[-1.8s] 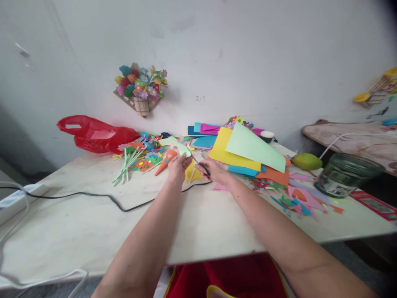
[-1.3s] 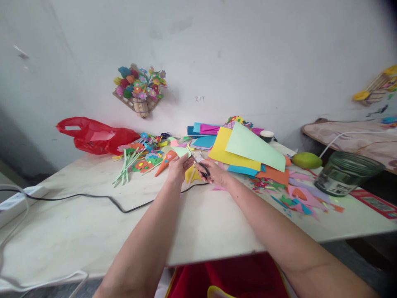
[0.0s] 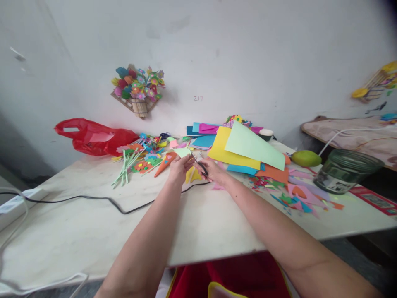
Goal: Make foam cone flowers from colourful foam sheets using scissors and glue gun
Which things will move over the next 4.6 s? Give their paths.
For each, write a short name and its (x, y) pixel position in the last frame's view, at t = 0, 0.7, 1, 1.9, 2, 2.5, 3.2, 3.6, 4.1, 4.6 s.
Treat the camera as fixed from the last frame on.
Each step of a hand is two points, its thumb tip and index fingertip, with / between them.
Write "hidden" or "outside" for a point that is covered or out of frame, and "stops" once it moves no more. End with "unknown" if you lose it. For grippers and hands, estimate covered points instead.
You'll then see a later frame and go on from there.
black-handled scissors: (199, 166) (200, 167) (202, 166) (205, 166) (207, 165) (214, 151) (213, 153) (208, 163) (212, 166) (210, 167)
light green foam strip: (182, 152) (180, 149) (179, 148) (181, 150) (181, 151) (199, 158) (199, 154) (193, 153) stops
left hand: (191, 156)/(188, 155) (186, 153)/(184, 151) (182, 151)/(182, 149) unknown
right hand: (193, 166)/(199, 169) (198, 165)/(197, 171) (203, 164)/(199, 170) (203, 165)/(202, 172) (206, 164)/(205, 170) (206, 155)/(211, 151) (206, 154)/(210, 152) (203, 162)/(205, 168) (209, 166)/(210, 172) (205, 167)/(207, 172)

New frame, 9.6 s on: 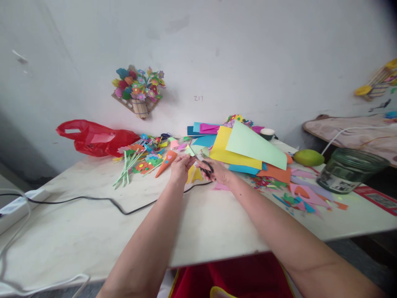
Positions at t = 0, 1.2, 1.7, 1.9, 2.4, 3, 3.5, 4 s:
right hand: (197, 162)/(197, 168) (194, 166)/(202, 172) stops

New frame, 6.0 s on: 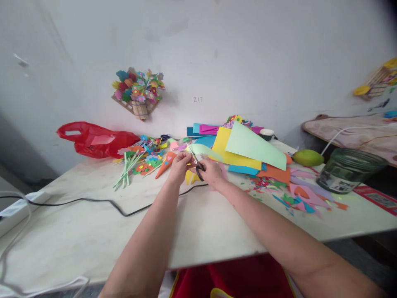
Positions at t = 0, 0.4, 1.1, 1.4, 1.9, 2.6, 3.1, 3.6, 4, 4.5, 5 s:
light green foam strip: (204, 151) (200, 150) (201, 152) (203, 153) (202, 154) (203, 158) (203, 158) (203, 158) (203, 158) (201, 159) (200, 160)
left hand: (193, 156)/(190, 158) (193, 157)/(190, 158) (191, 158)/(188, 160) (192, 159)/(189, 160) (190, 160)/(188, 160) (186, 159)/(185, 161) (187, 159)/(185, 160) (189, 161)/(187, 161) (188, 160)/(187, 162) (187, 161)/(185, 162) (185, 161)/(184, 162)

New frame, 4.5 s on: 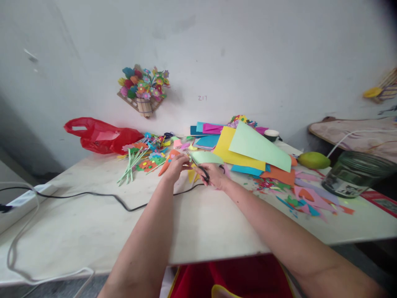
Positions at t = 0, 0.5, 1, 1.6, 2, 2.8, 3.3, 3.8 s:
black-handled scissors: (202, 170) (201, 170) (201, 169) (223, 157) (223, 157) (233, 165) stops
light green foam strip: (207, 157) (206, 158) (207, 159) (205, 171) stops
small light green foam cutout: hidden hidden hidden (193, 158) (200, 159) (204, 159) stops
left hand: (190, 159)/(189, 160) (189, 159)/(187, 160) (189, 159)/(187, 160) (196, 159)/(193, 161) (202, 160)/(197, 162) (208, 160)/(203, 162) (205, 160)/(204, 163) (203, 160)/(202, 163)
right hand: (191, 169)/(197, 174) (191, 171)/(196, 174) (192, 170)/(198, 173) (222, 159)/(224, 159) (219, 157)/(218, 159) (206, 160)/(203, 158) stops

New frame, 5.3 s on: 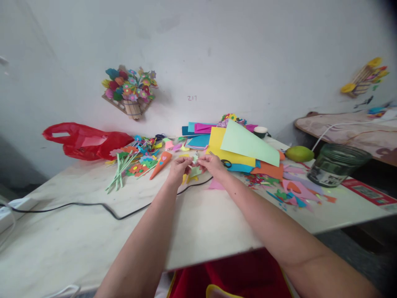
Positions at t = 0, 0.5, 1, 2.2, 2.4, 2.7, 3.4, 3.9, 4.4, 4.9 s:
black-handled scissors: (225, 163) (225, 163) (225, 163) (225, 163) (225, 163) (225, 163) (220, 161) (217, 160) (218, 160) (201, 159)
right hand: (196, 160)/(197, 163) (198, 159)/(197, 162) (197, 161)/(197, 163) (198, 161)/(198, 162) (197, 162)/(197, 163) (196, 162)/(198, 164) (202, 156)/(202, 159) (220, 164)/(219, 162) (218, 161)/(220, 160) (201, 161)/(201, 154)

